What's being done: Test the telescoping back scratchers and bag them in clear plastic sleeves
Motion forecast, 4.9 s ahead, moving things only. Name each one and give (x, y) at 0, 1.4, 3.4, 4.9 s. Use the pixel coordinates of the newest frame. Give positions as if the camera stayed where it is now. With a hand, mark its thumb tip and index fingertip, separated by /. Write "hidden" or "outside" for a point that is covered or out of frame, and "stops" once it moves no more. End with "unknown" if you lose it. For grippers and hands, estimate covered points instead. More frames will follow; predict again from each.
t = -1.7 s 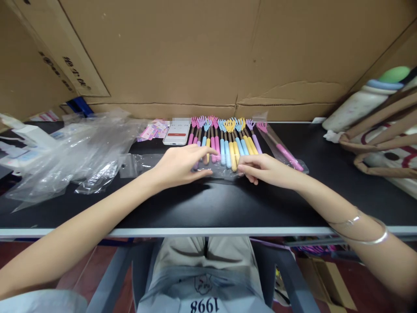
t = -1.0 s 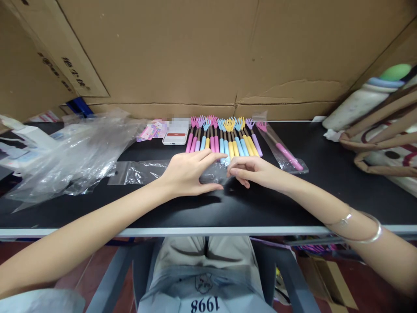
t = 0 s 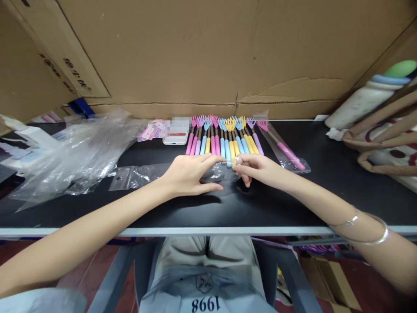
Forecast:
left hand: (222, 188)/(221, 161) (214, 170)/(219, 156) stops
right hand: (231, 169)/(240, 174) (235, 161)/(243, 166) unknown

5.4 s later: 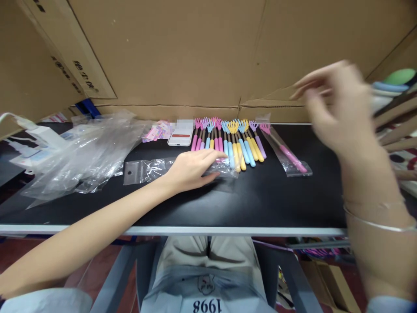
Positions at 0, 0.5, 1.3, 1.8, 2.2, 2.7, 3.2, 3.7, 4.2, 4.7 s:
clear plastic sleeve: (180, 170) (181, 170) (181, 170) (180, 171) (176, 166) (177, 165) (177, 164) (173, 166) stops
purple telescoping back scratcher: (258, 140) (258, 140) (264, 140) (272, 123) (276, 120) (269, 148) (260, 155) (255, 155) (252, 159) (247, 160)
left hand: (216, 171)/(223, 158) (216, 171)/(223, 159) (216, 170)/(223, 157) (215, 171)/(222, 156) (213, 167)/(218, 150) (213, 165)/(217, 149) (213, 166)/(218, 149) (214, 166)/(220, 149) (213, 168)/(222, 154) (214, 169)/(221, 159)
right hand: (291, 104)/(281, 98) (258, 138)/(255, 137) (264, 143)/(261, 140) (276, 127)/(274, 123) (282, 129)/(274, 123) (276, 150)/(269, 149) (267, 156)/(259, 154) (263, 156)/(254, 152) (260, 157)/(251, 154) (253, 160)/(247, 153)

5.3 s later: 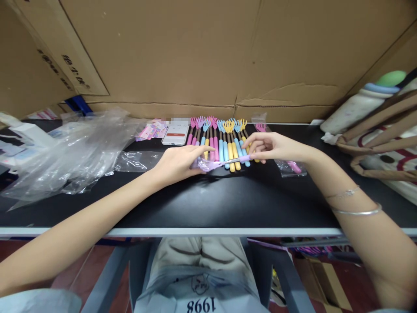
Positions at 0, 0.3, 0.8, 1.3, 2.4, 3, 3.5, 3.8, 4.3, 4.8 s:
clear plastic sleeve: (164, 162) (164, 163) (164, 162) (158, 165) (164, 167) (167, 168) (173, 167) (174, 165) (177, 161) (176, 161)
purple telescoping back scratcher: (239, 160) (238, 160) (235, 159) (245, 151) (226, 150) (227, 146) (228, 144) (227, 145) (224, 150) (226, 146)
left hand: (205, 171)/(210, 152) (201, 168)/(210, 152) (200, 168)/(214, 155) (197, 159)/(209, 146) (211, 168)/(219, 155) (215, 176)/(221, 154) (215, 169)/(222, 152) (211, 167)/(221, 153) (206, 164)/(218, 153) (209, 164)/(219, 150)
right hand: (250, 159)/(244, 151) (250, 158)/(243, 148) (245, 158)/(240, 148) (256, 150)/(248, 139) (223, 161)/(223, 156) (220, 165)/(224, 161) (224, 163)/(225, 155) (224, 162)/(224, 155) (223, 162)/(220, 153) (223, 158)/(223, 149)

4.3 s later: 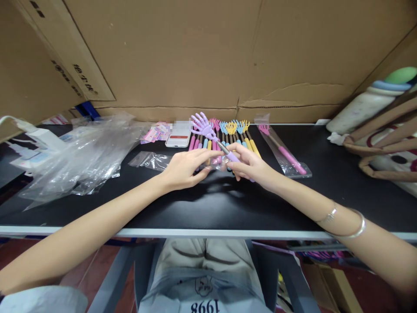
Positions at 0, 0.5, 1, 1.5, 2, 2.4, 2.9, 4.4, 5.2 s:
clear plastic sleeve: (180, 163) (179, 163) (179, 163) (177, 163) (176, 164) (175, 165) (175, 163) (180, 156) (184, 155)
purple telescoping back scratcher: (226, 152) (228, 148) (233, 143) (227, 148) (231, 148) (232, 148) (233, 147) (229, 150) (229, 148)
left hand: (209, 166)/(221, 155) (212, 166)/(222, 152) (213, 167)/(221, 151) (210, 165)/(220, 151) (215, 169)/(221, 152) (214, 165)/(221, 152) (206, 168)/(219, 154) (200, 160)/(210, 154) (200, 160)/(208, 155)
right hand: (226, 163)/(223, 155) (226, 160)/(225, 150) (227, 157)/(227, 147) (226, 161)/(222, 148) (226, 158)/(224, 148) (226, 158)/(227, 149) (226, 158)/(227, 148) (222, 163)/(226, 151) (222, 164)/(227, 152)

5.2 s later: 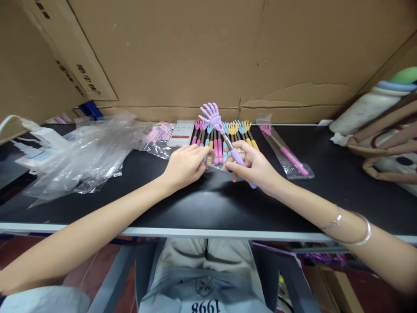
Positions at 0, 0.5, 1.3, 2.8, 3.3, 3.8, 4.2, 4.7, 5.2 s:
clear plastic sleeve: (185, 155) (182, 157) (169, 158) (179, 156) (173, 149) (178, 147) (183, 146) (181, 156) (182, 164)
purple telescoping back scratcher: (231, 148) (235, 143) (269, 145) (244, 169) (236, 171) (233, 173) (238, 160) (237, 163) (232, 166)
left hand: (201, 160)/(210, 156) (205, 164)/(215, 153) (201, 158)/(207, 150) (202, 168)/(223, 155) (211, 174)/(231, 160) (221, 189)/(234, 161) (209, 164)/(212, 143) (209, 165)/(211, 147) (214, 171)/(217, 157)
right hand: (224, 164)/(229, 153) (227, 160)/(231, 148) (268, 147)/(270, 150) (242, 166)/(243, 176) (230, 174)/(226, 174) (229, 176)/(221, 164) (242, 166)/(236, 158) (240, 168)/(236, 160) (235, 173)/(236, 163)

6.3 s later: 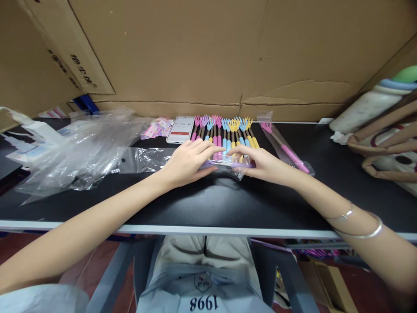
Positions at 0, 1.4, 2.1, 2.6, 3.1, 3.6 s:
clear plastic sleeve: (182, 162) (188, 152) (190, 154) (191, 154) (191, 151) (193, 154)
purple telescoping back scratcher: (229, 163) (229, 155) (215, 154) (208, 155) (211, 153) (199, 159)
left hand: (217, 166)/(221, 150) (202, 144)/(197, 148) (204, 146)/(200, 150) (203, 145)/(199, 149) (198, 140)/(196, 144) (203, 146)/(200, 149)
right hand: (235, 170)/(229, 158) (254, 161)/(251, 152) (240, 154)/(239, 151) (240, 153)/(238, 148) (250, 149)/(244, 149) (242, 160)/(237, 154)

